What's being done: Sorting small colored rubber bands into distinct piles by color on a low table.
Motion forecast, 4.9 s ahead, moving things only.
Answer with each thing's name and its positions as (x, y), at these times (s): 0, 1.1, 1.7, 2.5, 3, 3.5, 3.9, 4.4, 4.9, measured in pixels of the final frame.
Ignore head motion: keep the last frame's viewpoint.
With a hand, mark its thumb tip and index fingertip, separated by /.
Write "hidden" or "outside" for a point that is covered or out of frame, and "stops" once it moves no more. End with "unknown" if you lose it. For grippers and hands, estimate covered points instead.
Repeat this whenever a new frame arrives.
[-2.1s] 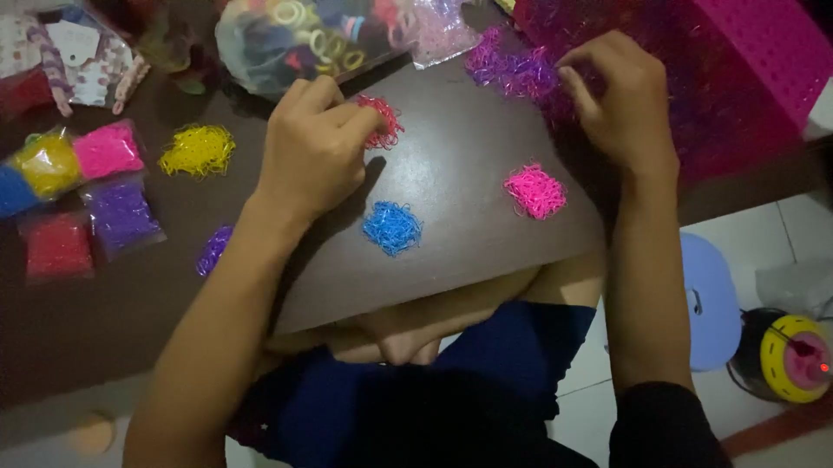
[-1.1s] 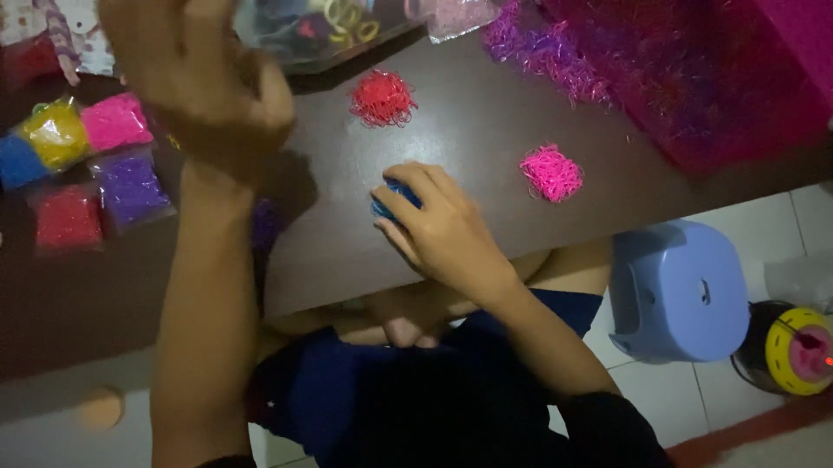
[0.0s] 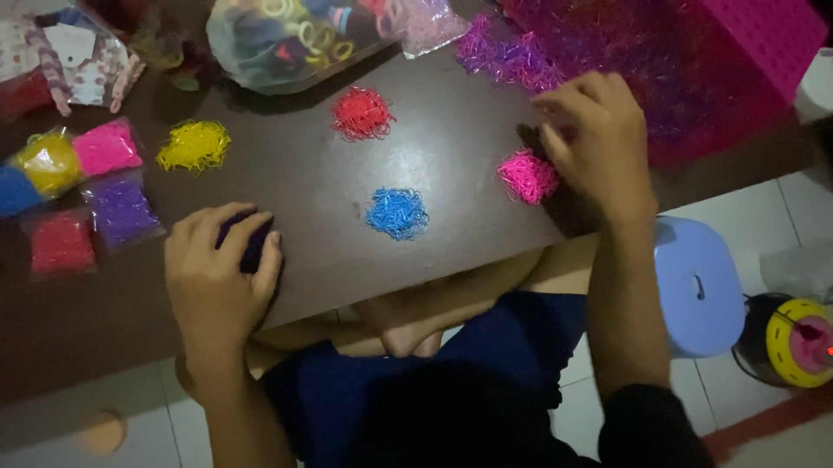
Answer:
left hand: (271, 235)/(262, 216) (269, 235)/(259, 215) (269, 237)/(256, 212) (325, 247)/(332, 249) (219, 229)/(228, 227) (262, 232)/(259, 231) (264, 233)/(256, 230) (266, 241)/(247, 218) (265, 242)/(248, 219)
right hand: (546, 122)/(540, 104) (514, 99)/(511, 91) (509, 101)/(512, 95) (394, 256)/(390, 246) (389, 254)/(388, 245) (394, 251)/(395, 246) (508, 197)/(511, 193) (613, 162)/(628, 142) (628, 126)/(641, 111)

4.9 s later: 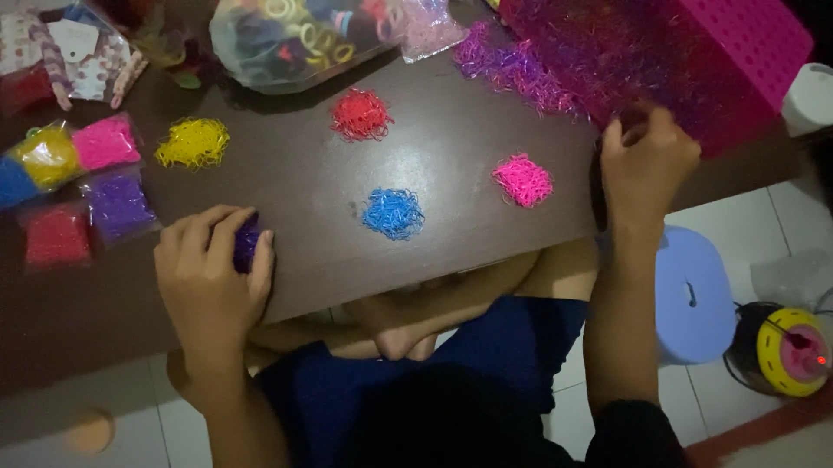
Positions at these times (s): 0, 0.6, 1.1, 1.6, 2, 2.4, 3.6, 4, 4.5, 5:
left hand: (262, 236)/(246, 212) (262, 234)/(245, 214) (259, 235)/(243, 214) (260, 234)/(244, 213) (259, 233)/(243, 214) (257, 232)/(237, 211) (477, 115)/(489, 78) (527, 84)/(525, 68) (496, 96)/(497, 87) (479, 79)/(473, 73)
right hand: (623, 124)/(635, 109) (622, 112)/(631, 101) (554, 93)/(550, 81) (548, 88)/(551, 75) (551, 76)/(552, 64) (554, 74)/(557, 63) (543, 77)/(547, 55) (547, 78)/(550, 51) (558, 68)/(564, 47) (552, 76)/(557, 58)

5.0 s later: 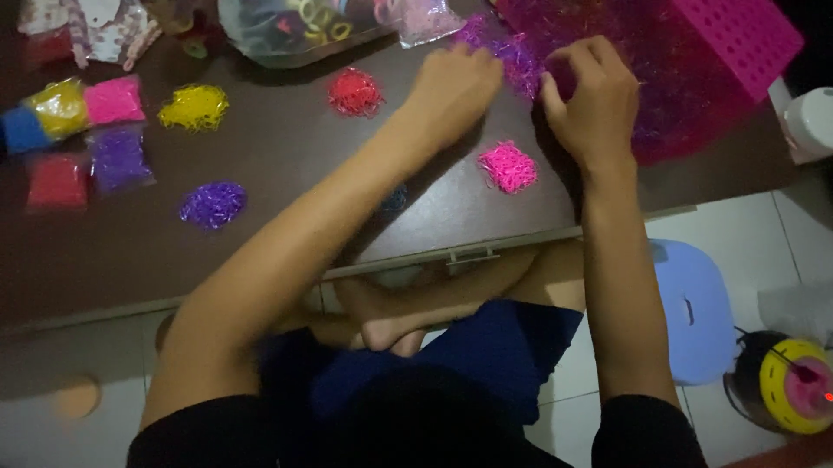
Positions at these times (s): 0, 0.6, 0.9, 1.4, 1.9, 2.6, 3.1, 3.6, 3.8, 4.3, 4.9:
left hand: (483, 77)/(479, 71) (196, 74)/(198, 56) (348, 36)/(348, 21) (403, 78)/(413, 63) (388, 40)/(398, 15) (387, 45)/(399, 17) (388, 51)/(399, 22) (387, 52)/(399, 22) (389, 54)/(401, 24) (389, 57)/(398, 23) (386, 55)/(395, 27)
right hand: (554, 79)/(559, 60) (552, 78)/(543, 68) (528, 78)/(524, 67) (519, 74)/(511, 54) (524, 70)/(518, 57) (524, 63)/(511, 41) (532, 49)/(520, 28) (528, 80)/(517, 58) (526, 77)/(517, 61) (531, 73)/(523, 57) (528, 81)/(524, 64)

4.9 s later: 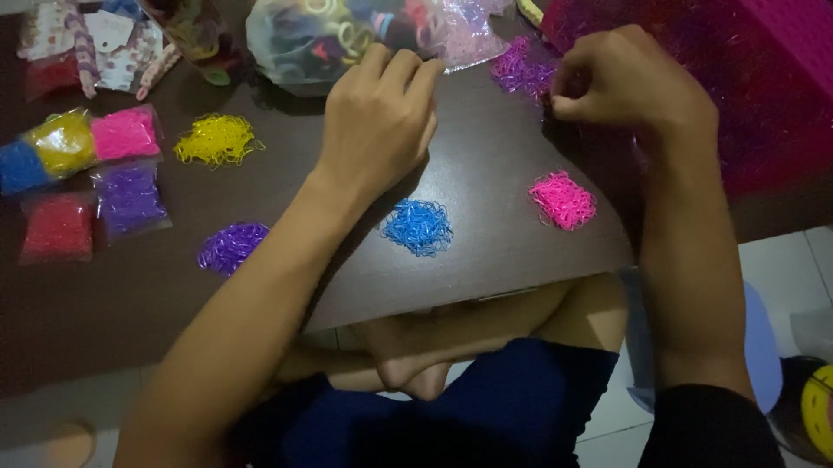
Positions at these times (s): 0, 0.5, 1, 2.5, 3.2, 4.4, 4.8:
left hand: (421, 85)/(434, 56) (420, 86)/(435, 55) (458, 126)/(469, 93) (421, 115)/(402, 69) (422, 132)/(408, 92) (425, 123)/(407, 93) (417, 125)/(408, 92)
right hand: (562, 108)/(557, 90) (560, 96)/(554, 78) (504, 121)/(499, 111) (531, 79)/(522, 61) (527, 89)/(524, 69) (537, 86)/(523, 71) (591, 57)/(574, 43)

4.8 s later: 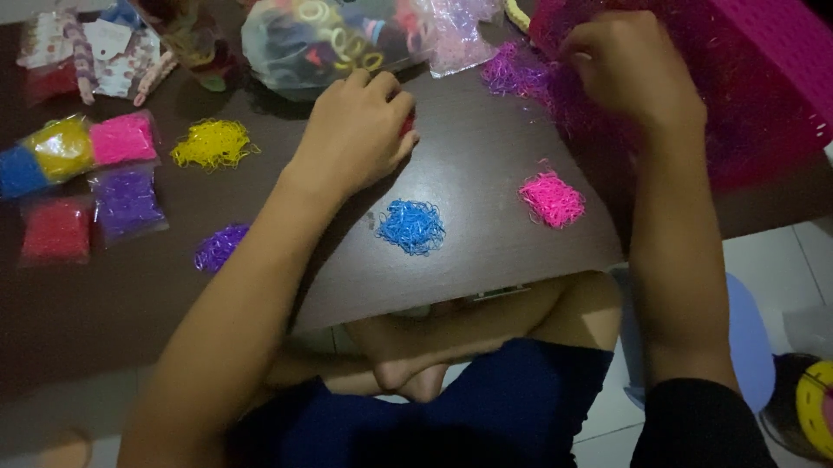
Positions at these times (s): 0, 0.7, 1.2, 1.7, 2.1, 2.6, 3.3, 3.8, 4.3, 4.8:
left hand: (411, 127)/(402, 95) (549, 403)/(589, 417) (572, 457)/outside (551, 458)/(562, 453) (549, 442)/(558, 457) (537, 419)/(556, 439) (506, 410)/(534, 425) (556, 317)/(538, 274) (430, 118)/(421, 106) (430, 139)/(440, 113)
right hand: (581, 59)/(563, 45) (542, 58)/(541, 46) (528, 37)/(524, 30) (535, 43)/(524, 36) (540, 57)/(529, 42) (528, 56)/(526, 39) (532, 56)/(524, 43) (526, 63)/(518, 52) (524, 60)/(523, 49) (488, 118)/(480, 109)

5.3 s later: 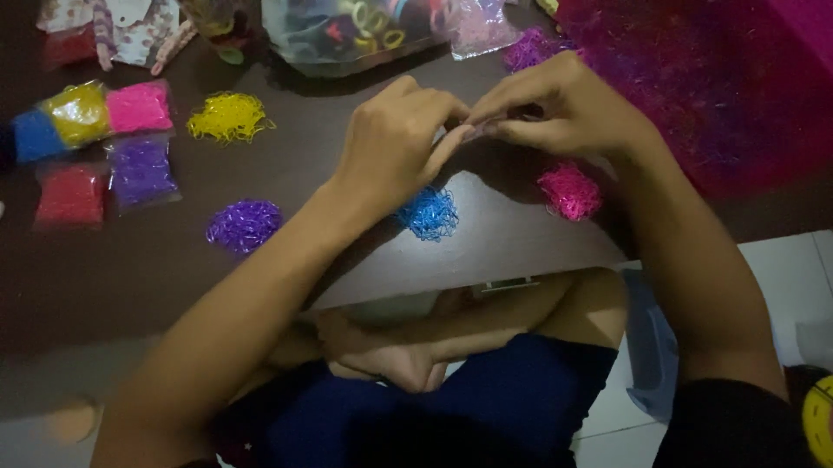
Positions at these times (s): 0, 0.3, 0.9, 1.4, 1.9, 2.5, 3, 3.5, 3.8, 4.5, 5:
small blue rubber band: (471, 129) (463, 125) (451, 191) hidden hidden (435, 168) (435, 168) (435, 168) hidden hidden hidden
small purple rubber band: hidden hidden hidden hidden (468, 110) (249, 181) (234, 213) hidden hidden hidden hidden
left hand: (462, 126)/(459, 116) (453, 137)/(453, 130) (440, 199)/(445, 187) (450, 158)/(446, 142) (457, 111)/(452, 103) (242, 185)/(234, 176) (224, 223)/(223, 208) (343, 159)/(362, 135) (503, 121)/(509, 109) (467, 130)/(492, 113) (467, 133)/(486, 113)
right hand: (491, 141)/(472, 123) (532, 71)/(512, 57) (532, 77)/(529, 57) (530, 62)/(534, 47) (479, 116)/(477, 104) (556, 49)/(548, 38) (605, 56)/(595, 42) (631, 99)/(615, 78) (624, 97)/(606, 78) (601, 67)/(598, 48) (603, 59)/(592, 45)

